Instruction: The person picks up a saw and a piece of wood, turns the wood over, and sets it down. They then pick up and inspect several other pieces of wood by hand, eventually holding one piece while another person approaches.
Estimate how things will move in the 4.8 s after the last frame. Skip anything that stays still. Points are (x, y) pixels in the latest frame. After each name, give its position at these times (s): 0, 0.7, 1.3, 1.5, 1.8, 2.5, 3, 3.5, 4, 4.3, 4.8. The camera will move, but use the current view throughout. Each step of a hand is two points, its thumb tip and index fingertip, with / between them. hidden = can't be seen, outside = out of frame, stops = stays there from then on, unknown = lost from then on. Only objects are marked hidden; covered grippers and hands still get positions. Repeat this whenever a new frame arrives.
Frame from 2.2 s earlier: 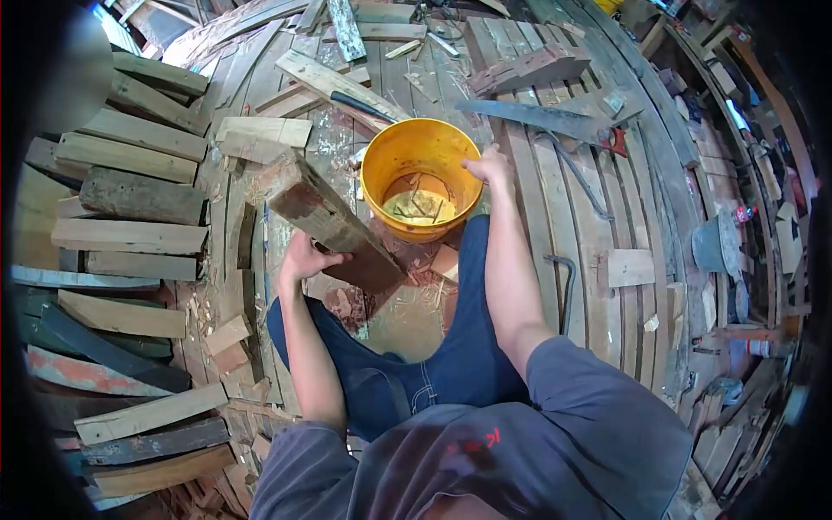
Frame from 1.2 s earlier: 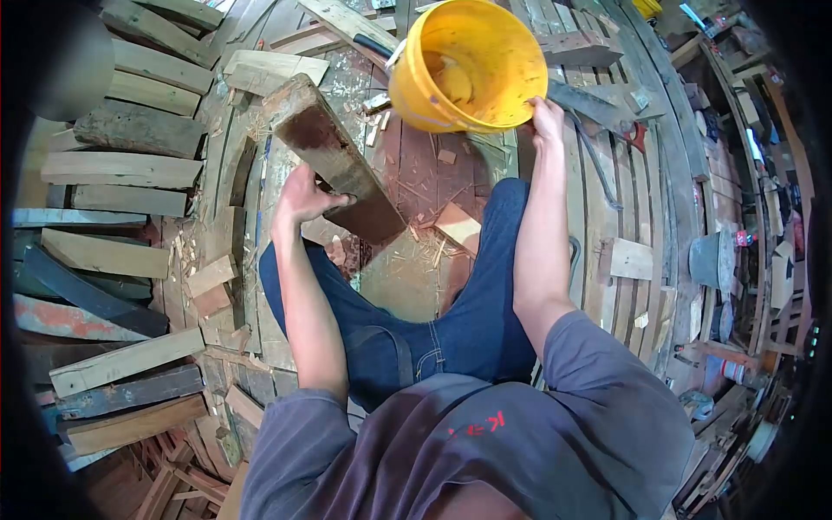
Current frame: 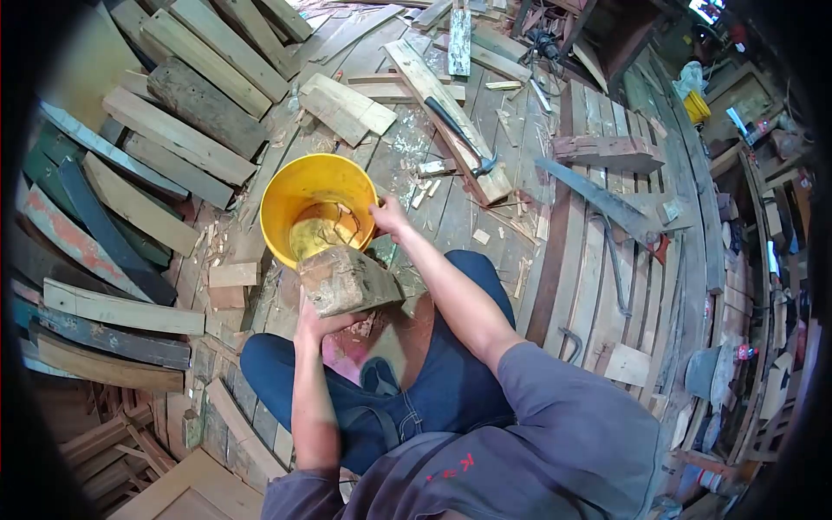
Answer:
yellow plastic bucket: (320, 211) (302, 216) stops
large notched brown timber: (348, 286) (396, 231) (442, 209) (456, 211) (473, 209) (449, 220) (445, 216) (447, 218) (469, 231) (480, 240) (486, 238)
left hand: (362, 318)/(355, 288) (386, 285)/(375, 249) (426, 262)/(400, 215) (439, 257)/(412, 214) (452, 259)/(428, 220) (428, 256)/(418, 231) (422, 259)/(409, 239) (426, 266)/(412, 241) (428, 274)/(422, 228) (427, 274)/(424, 234) (427, 266)/(420, 238)
right hand: (370, 207)/(374, 205) (402, 193)/(395, 194) (485, 191)/(461, 169) (503, 193)/(478, 172) (519, 181)/(487, 163) (491, 176)/(467, 163) (493, 169)/(462, 159) (502, 167)/(471, 154) (514, 163)/(461, 192) (539, 170)/(490, 200) (546, 176)/(502, 196)

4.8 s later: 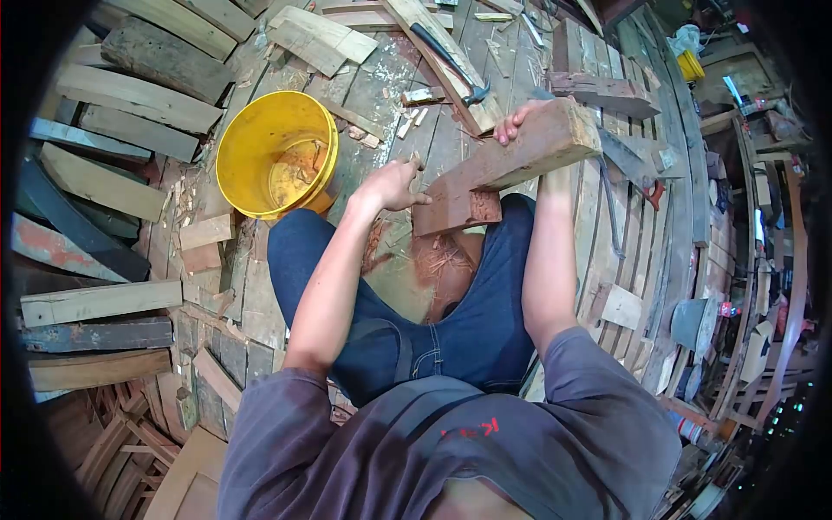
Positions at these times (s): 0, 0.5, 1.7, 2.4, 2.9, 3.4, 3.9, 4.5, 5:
large notched brown timber: (497, 169) (500, 166) (440, 118) (408, 106) (409, 105) (423, 112) (424, 106) (422, 110) (417, 123)
left hand: (426, 200)/(416, 169) (429, 196)/(419, 170) (417, 168)/(402, 128) (397, 138)/(371, 109) (396, 140)/(370, 110) (403, 151)/(381, 111) (402, 152)/(377, 116) (400, 154)/(379, 118) (401, 159)/(376, 123)
right hand: (568, 107)/(520, 123) (565, 115)/(523, 116) (518, 76)/(483, 68) (438, 108)/(440, 89) (413, 132)/(427, 98) (423, 141)/(434, 104) (423, 141)/(431, 109) (422, 143)/(429, 113) (421, 145)/(423, 120)

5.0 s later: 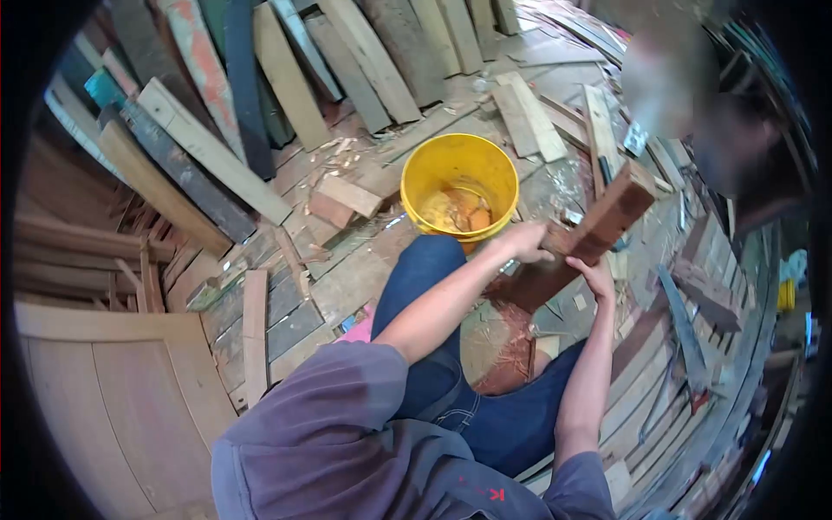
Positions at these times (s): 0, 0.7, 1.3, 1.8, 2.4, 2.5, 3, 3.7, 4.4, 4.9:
yellow plastic bucket: (459, 188) (458, 191) (372, 221) (298, 267) (296, 260) stops
large notched brown timber: (576, 242) (543, 251) (485, 254) (479, 257) (498, 276) stops
short wood block with white-flecked end: hidden hidden hidden hidden hidden hidden hidden (498, 104) (498, 94) (543, 115)
short gray-tan plank: (516, 120) (516, 120) (516, 120) (516, 120) (516, 120) (516, 120) (513, 120) (549, 121) stops
left hand: (550, 260)/(548, 222) (425, 196)/(412, 207) (318, 240)/(318, 241) (265, 287)/(258, 288) (490, 122)/(474, 119) (514, 130)/(503, 126) (525, 132)/(508, 130) (510, 121)/(494, 112) (500, 89)/(487, 80) (517, 78)/(513, 80)
right hand: (570, 259)/(579, 242) (561, 239)/(567, 238) (506, 240)/(518, 247) (502, 234)/(508, 241) (511, 243)/(540, 236) (509, 244)/(539, 237) (504, 244)/(538, 235) (504, 244)/(538, 236) (504, 242)/(539, 235) (518, 235)/(546, 236)

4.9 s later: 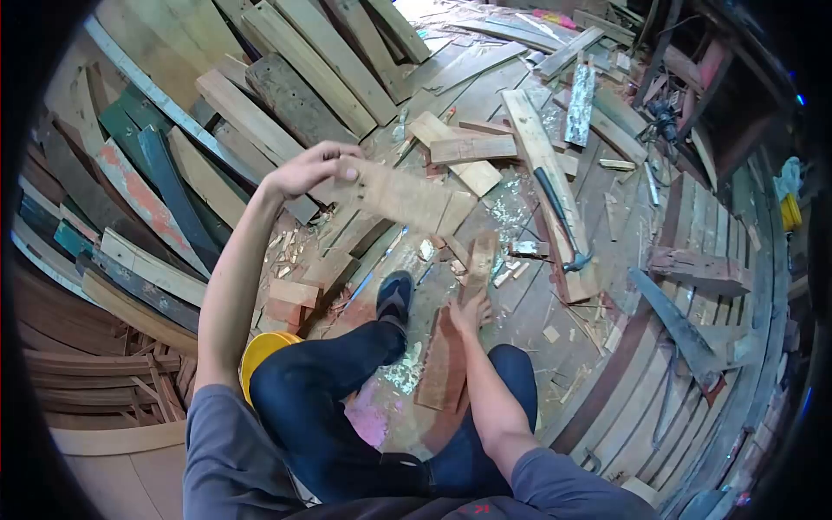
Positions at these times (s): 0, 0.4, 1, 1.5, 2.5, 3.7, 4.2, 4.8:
short wood block with white-flecked end: (400, 196) (490, 290) (537, 315) (538, 327) (535, 295) (525, 279) (496, 238) (391, 167)
left hand: (351, 175)/(361, 167) (438, 268)/(434, 250) (507, 347)/(497, 318) (486, 323)/(484, 277) (513, 322)/(517, 274) (494, 315)/(518, 233) (464, 276)/(455, 210) (401, 204)/(356, 174)
right hand: (453, 297)/(486, 287) (532, 309)/(521, 280) (574, 322)/(550, 301) (567, 327)/(574, 307) (571, 314)/(572, 286) (549, 324)/(571, 261) (529, 324)/(553, 292) (584, 413)/(624, 413)

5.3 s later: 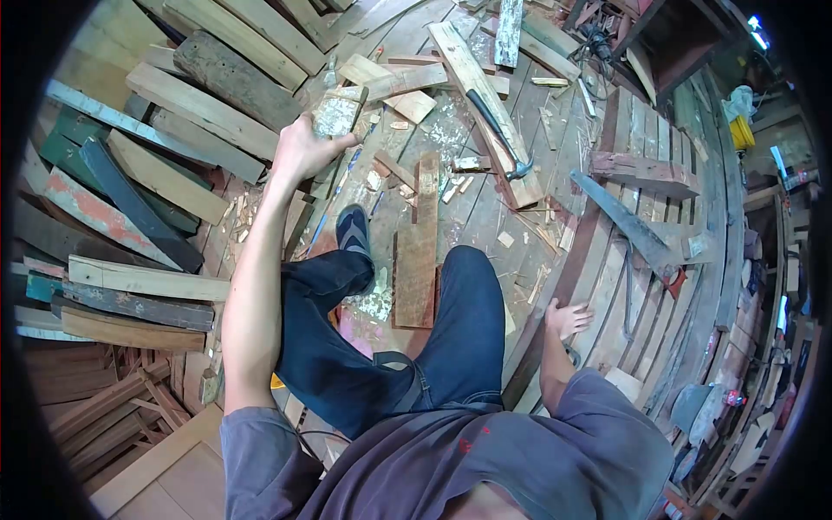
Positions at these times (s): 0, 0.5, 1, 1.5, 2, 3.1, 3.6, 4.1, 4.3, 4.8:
short wood block with white-flecked end: (338, 114) (405, 146) (432, 167) (429, 165) (420, 167) (411, 173) (405, 174) (424, 168) (426, 168) (455, 126)
left hand: (353, 138)/(314, 135) (425, 155)/(392, 159) (443, 177)/(413, 169) (442, 177)/(411, 169) (433, 178)/(406, 173) (424, 181)/(420, 166) (418, 185)/(413, 165) (436, 181)/(405, 168) (437, 181)/(409, 168) (453, 156)/(442, 134)

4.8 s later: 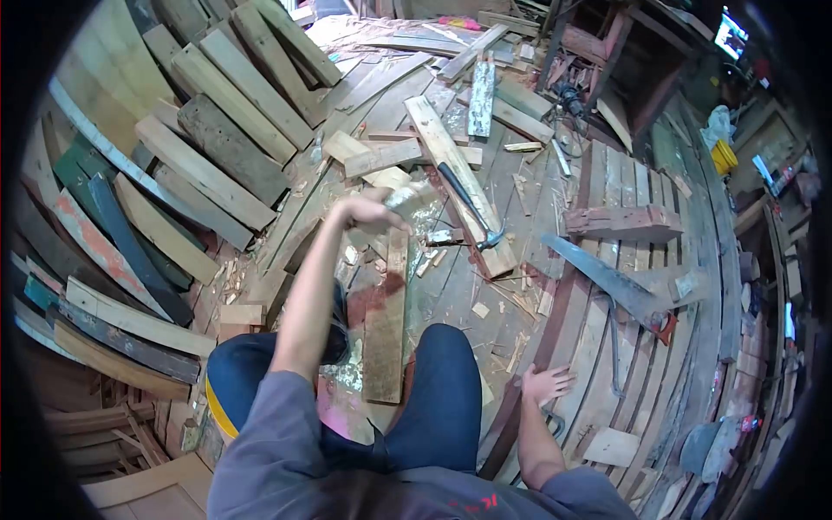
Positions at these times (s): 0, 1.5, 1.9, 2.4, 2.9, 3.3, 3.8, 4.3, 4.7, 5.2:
short wood block with white-flecked end: (407, 199) (417, 274) (390, 264) (421, 269) (418, 262) (411, 265) (411, 266) (439, 252) (434, 250) (426, 261)
left hand: (403, 227)/(398, 208) (392, 306)/(401, 253) (383, 290)/(408, 233) (400, 293)/(400, 243) (392, 288)/(377, 243) (387, 291)/(379, 239) (397, 291)/(404, 234) (428, 267)/(433, 228) (422, 264)/(428, 224) (409, 291)/(409, 238)
right hand: (537, 368)/(573, 366) (544, 373)/(568, 369) (548, 419)/(576, 416) (548, 433)/(570, 428) (546, 426)/(560, 422) (550, 418)/(554, 417) (559, 420)/(560, 419) (563, 425)/(564, 422) (550, 415)/(553, 412) (543, 413)/(548, 409)

